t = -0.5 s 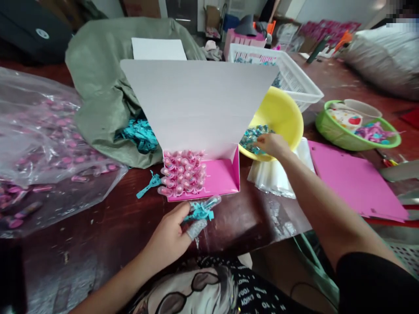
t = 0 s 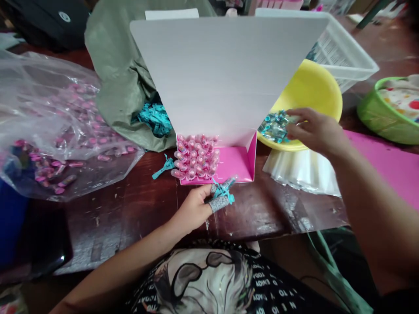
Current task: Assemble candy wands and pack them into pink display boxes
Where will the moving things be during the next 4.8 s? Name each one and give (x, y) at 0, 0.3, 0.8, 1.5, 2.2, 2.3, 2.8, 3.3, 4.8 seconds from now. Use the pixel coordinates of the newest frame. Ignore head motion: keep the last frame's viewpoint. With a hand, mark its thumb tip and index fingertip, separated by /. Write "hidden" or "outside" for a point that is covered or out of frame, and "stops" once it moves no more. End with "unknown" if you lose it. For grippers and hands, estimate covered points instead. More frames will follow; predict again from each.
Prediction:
pair of teal wand handles: (221, 193) (223, 190) (218, 193) (247, 167) (218, 139) (218, 140) (226, 143) stops
pair of teal wand handles: (165, 167) (165, 167) (165, 167) (165, 167) (165, 167) (165, 167) (165, 167) (158, 181) (209, 189)
clear candy tube with teal cap: (230, 182) (232, 179) (235, 188) (273, 164) (245, 147) (243, 146) (233, 140) stops
clear candy tube with teal cap: (293, 120) (242, 194) (234, 194) (272, 167) hidden hidden hidden hidden hidden
clear candy tube with teal cap: hidden hidden hidden hidden hidden hidden (284, 116) (260, 155) (219, 176)
left hand: (234, 201)/(232, 197) (231, 198)/(230, 196) (220, 197)/(216, 198) (220, 168)/(221, 164) (191, 152)/(203, 147) (193, 152)/(204, 146) (155, 162)/(150, 157) (158, 189)/(164, 182) (224, 198)/(222, 190)
right hand: (282, 133)/(282, 124) (244, 205)/(238, 191) (240, 192)/(235, 192) (254, 170)/(242, 156) (225, 142)/(225, 138) (224, 141)/(225, 139) (273, 121)/(277, 123) (266, 162)/(259, 146) (271, 140)/(264, 133)

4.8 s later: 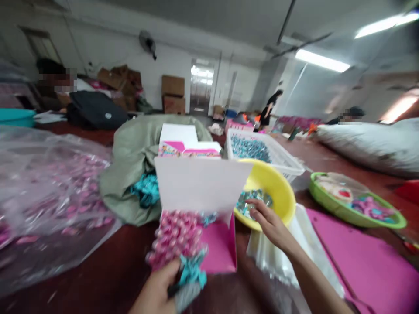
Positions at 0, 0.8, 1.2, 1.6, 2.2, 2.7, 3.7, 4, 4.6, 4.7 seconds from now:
pair of teal wand handles: (191, 271) (200, 269) (198, 274) (233, 213) (224, 212) (219, 207) (225, 210) stops
pair of teal wand handles: hidden hidden hidden hidden hidden hidden hidden (134, 223) (202, 299) (202, 297)
clear candy tube with teal cap: (202, 254) (216, 255) (216, 261) (242, 210) (229, 207) (223, 204) hidden hidden hidden hidden
clear candy tube with teal cap: (249, 207) (222, 271) (221, 275) (243, 213) hidden hidden hidden hidden hidden hidden
clear candy tube with teal cap: hidden hidden hidden hidden hidden hidden (263, 193) (247, 195) (212, 286) (213, 286)
left hand: (205, 285)/(205, 274) (206, 281)/(198, 288) (204, 286)/(196, 291) (209, 222)/(212, 213) (204, 217)/(209, 207) (202, 217)/(209, 208) unknown
right hand: (249, 214)/(243, 207) (224, 291)/(220, 267) (223, 288)/(217, 256) (237, 219)/(237, 213) (229, 212)/(229, 210) (231, 211)/(230, 213) (257, 192)/(255, 190) (242, 195)/(246, 196) (210, 300)/(200, 282) (211, 297)/(201, 283)

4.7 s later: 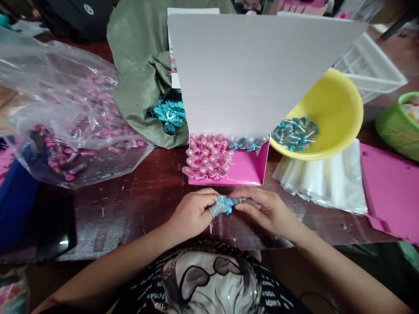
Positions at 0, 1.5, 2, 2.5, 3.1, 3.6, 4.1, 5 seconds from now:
pair of teal wand handles: (224, 205) (225, 196) (225, 226) (235, 149) (237, 142) (241, 148) stops
pair of teal wand handles: hidden hidden hidden hidden hidden (169, 111) (174, 195) (229, 211)
clear candy tube with teal cap: (240, 201) (237, 187) (254, 222) (243, 148) hidden hidden hidden hidden
clear candy tube with teal cap: hidden (246, 201) (246, 166) (246, 141) hidden hidden hidden hidden
clear candy tube with teal cap: hidden hidden hidden hidden hidden hidden (289, 138) (242, 208)
left hand: (220, 207)/(231, 211) (233, 208)/(235, 198) (234, 225)/(231, 233) (163, 149)/(171, 139) (176, 122)/(179, 123) (170, 116)/(172, 109) (174, 202)/(177, 197) (225, 212)/(230, 217)
right hand: (239, 208)/(230, 198) (243, 209)/(237, 197) (254, 222)/(234, 207) (246, 155)/(250, 155) (242, 149)/(242, 155) (283, 143)/(282, 146) (289, 140)/(289, 141) (242, 215)/(235, 205)

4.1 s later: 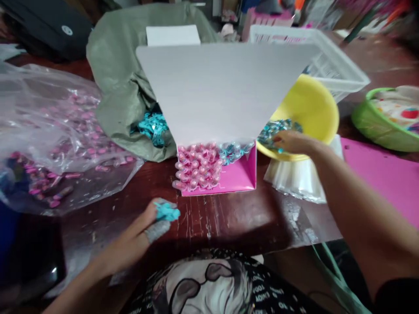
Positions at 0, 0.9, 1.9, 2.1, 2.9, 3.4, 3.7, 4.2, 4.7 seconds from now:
pair of teal wand handles: (167, 212) (224, 223) (226, 205) (224, 205) (229, 210) (225, 211) (227, 221) (221, 217) (233, 238)
clear candy tube with teal cap: (276, 141) (236, 219) (236, 194) (230, 194) (246, 202) (244, 204) (246, 219) (237, 207) (256, 245)
clear candy tube with teal cap: hidden hidden hidden (284, 162) (247, 215) (246, 220) (246, 229) (242, 222) hidden
left hand: (167, 220)/(170, 213) (219, 224)/(225, 229) (238, 218)/(236, 206) (236, 216)/(233, 209) (237, 219)/(238, 213) (236, 222)/(232, 219) (236, 230)/(235, 228) (232, 230)/(229, 222) (234, 239)/(226, 240)
right hand: (276, 144)/(276, 144) (236, 226)/(228, 216) (274, 135)/(278, 143) (279, 159)/(274, 145) (254, 220)/(245, 212) (246, 231)/(238, 212) (246, 238)/(242, 228) (247, 230)/(239, 218) (247, 263)/(236, 225)

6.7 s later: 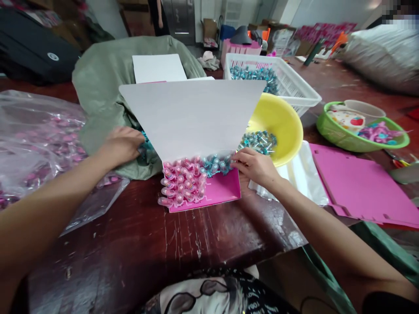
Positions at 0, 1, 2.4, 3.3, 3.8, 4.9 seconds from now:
pink display box with white lid: (198, 148) (211, 149) (208, 150) stops
pair of teal wand handles: (223, 167) (232, 169) stops
pair of teal wand handles: (144, 142) (118, 187) hidden (224, 225) (217, 230) (219, 224)
clear candy tube with teal cap: hidden hidden hidden (254, 146) (229, 222) (229, 212)
left hand: (142, 142)/(140, 140) (141, 175)/(129, 167) unknown
right hand: (233, 162)/(231, 160) (241, 155)/(238, 156) (228, 164)/(222, 161) (254, 151)/(251, 145) (239, 226)/(228, 215) (248, 152)/(252, 153)

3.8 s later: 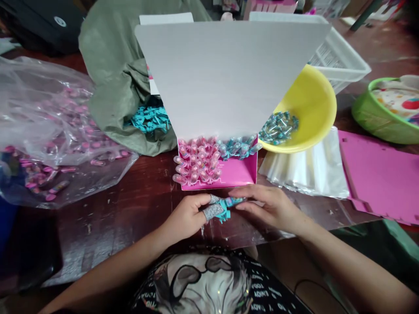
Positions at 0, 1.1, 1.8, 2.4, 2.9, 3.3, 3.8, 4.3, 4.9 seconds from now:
pair of teal wand handles: (221, 208) (225, 203) (221, 202) (243, 161) (230, 162) (227, 153) (231, 156) stops
pair of teal wand handles: hidden hidden hidden hidden hidden (151, 119) (155, 167) (184, 214) (212, 210)
clear candy tube with teal cap: (236, 201) (235, 192) (233, 192) (269, 159) hidden hidden hidden hidden hidden
clear candy tube with teal cap: hidden (267, 134) (238, 207) (270, 164) hidden hidden hidden hidden hidden
clear candy tube with teal cap: hidden hidden hidden hidden hidden hidden (268, 130) (216, 203) (223, 206)
left hand: (223, 209)/(229, 206) (230, 210)/(229, 206) (224, 210)/(223, 209) (210, 185)/(205, 159) (151, 130)/(151, 122) (159, 125)/(164, 126) (153, 171)/(152, 163) (182, 218)/(189, 219) (199, 217)/(213, 216)
right hand: (246, 207)/(236, 194) (263, 133)/(267, 134) (240, 214)/(232, 207) (251, 173)/(246, 163) (233, 165)/(238, 164) (231, 160)/(230, 159) (258, 129)/(263, 135) (228, 211)/(218, 196) (219, 214)/(214, 208)

